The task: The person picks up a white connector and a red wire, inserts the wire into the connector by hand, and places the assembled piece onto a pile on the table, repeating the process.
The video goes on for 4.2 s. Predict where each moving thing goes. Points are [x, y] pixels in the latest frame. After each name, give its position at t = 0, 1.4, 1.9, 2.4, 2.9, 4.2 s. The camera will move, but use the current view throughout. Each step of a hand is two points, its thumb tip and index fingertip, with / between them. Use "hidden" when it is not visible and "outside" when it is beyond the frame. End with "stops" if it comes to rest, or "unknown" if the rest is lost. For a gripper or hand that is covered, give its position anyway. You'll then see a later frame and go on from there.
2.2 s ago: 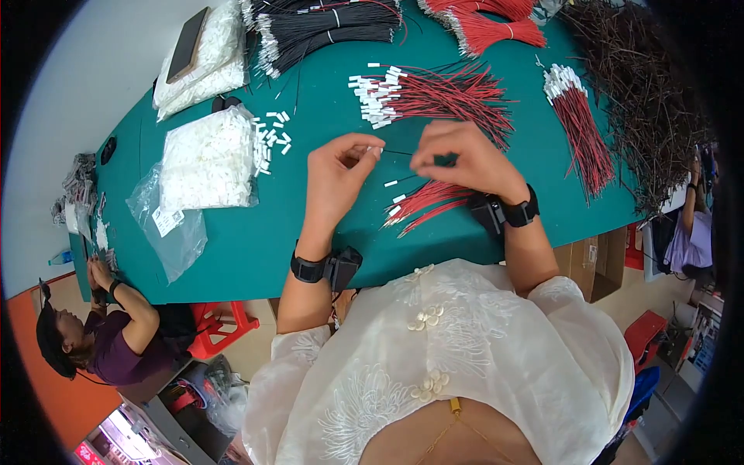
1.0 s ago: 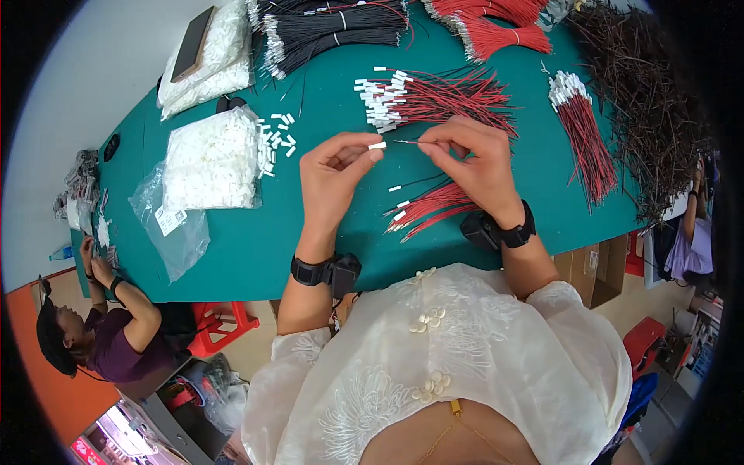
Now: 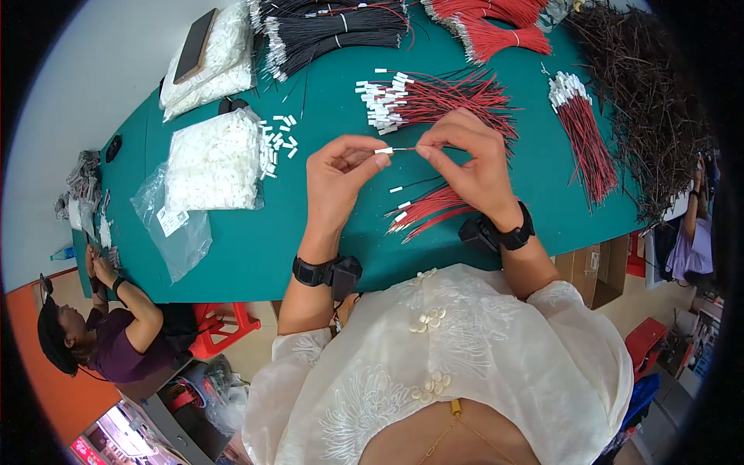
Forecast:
white connector with black lead: [396, 189] [396, 189] [396, 189] [396, 189] [397, 191] [380, 147]
right hand: [424, 150]/[427, 143] [421, 154]/[425, 147] [418, 157]/[420, 150] [420, 166]/[419, 158] [432, 196]/[429, 188] [426, 164]/[426, 163]

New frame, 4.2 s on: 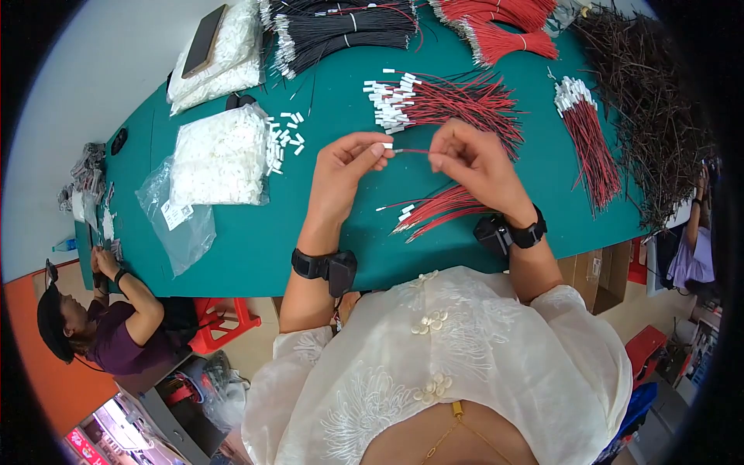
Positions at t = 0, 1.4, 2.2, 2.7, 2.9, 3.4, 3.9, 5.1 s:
white connector with black lead: [387, 146] [396, 153] [399, 157] [405, 158] [404, 156] [392, 148] [395, 131] hidden
red wire: [423, 152] [416, 154] [412, 157] [411, 159] [413, 156] [419, 147] [455, 141] hidden
white connector with black lead: [408, 208] [408, 208] [408, 208] [408, 208] [408, 208] [408, 208] [408, 208] [395, 154]
left hand: [381, 146]/[389, 139] [391, 154]/[395, 144] [397, 160]/[397, 150] [401, 160]/[402, 150] [399, 158]/[401, 148] [387, 149]/[391, 137] [392, 204]/[392, 200] [393, 156]/[394, 147]
right hand: [432, 164]/[432, 163] [433, 160]/[427, 149] [425, 162]/[425, 153] [423, 162]/[423, 154] [424, 160]/[423, 154] [433, 151]/[431, 143] [428, 198]/[427, 192] [430, 154]/[424, 143]

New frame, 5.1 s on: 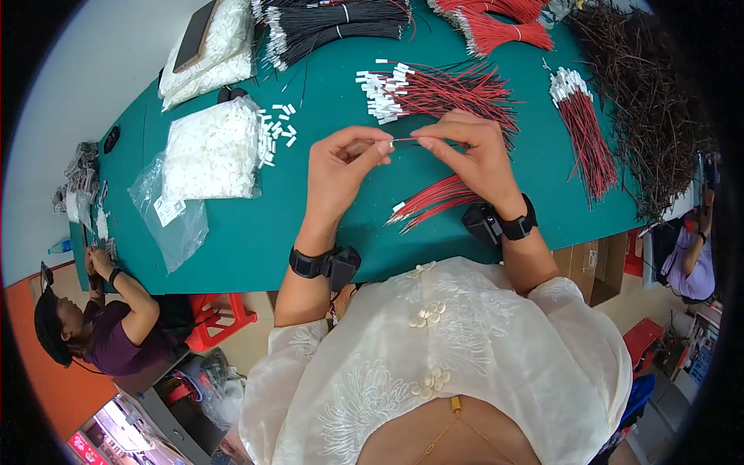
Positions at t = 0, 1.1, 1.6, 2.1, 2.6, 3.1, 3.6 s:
white connector with black lead: [388, 142] [386, 139] [386, 139] [386, 140] [395, 143] [388, 140] [391, 126]
red wire: [410, 139] [412, 140] [410, 140] [409, 142] [406, 143] [400, 141] [452, 123]
left hand: [386, 144]/[387, 136] [379, 137]/[385, 131] [375, 135]/[384, 134] [376, 136]/[386, 134] [386, 136]/[395, 137] [379, 134]/[388, 133] [395, 206]/[396, 194]
right hand: [424, 142]/[417, 131] [428, 144]/[425, 134] [425, 144]/[422, 134] [423, 147]/[420, 137] [418, 148]/[416, 140] [415, 151]/[412, 138] [432, 185]/[429, 176]

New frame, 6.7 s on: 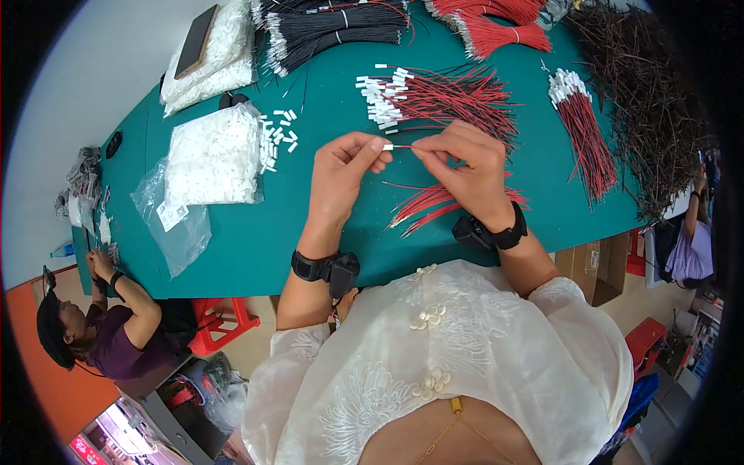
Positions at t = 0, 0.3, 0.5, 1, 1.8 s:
red wire: [407, 146] [403, 149] [404, 150] [403, 154] [438, 133]
left hand: [378, 140]/[387, 145] [377, 140]/[386, 143] [383, 141]/[392, 146] [388, 146]/[394, 149] [381, 140]/[377, 132]
right hand: [422, 150]/[421, 144] [417, 152]/[416, 146] [417, 153]/[416, 147] [416, 157]/[415, 150] [451, 138]/[449, 116]

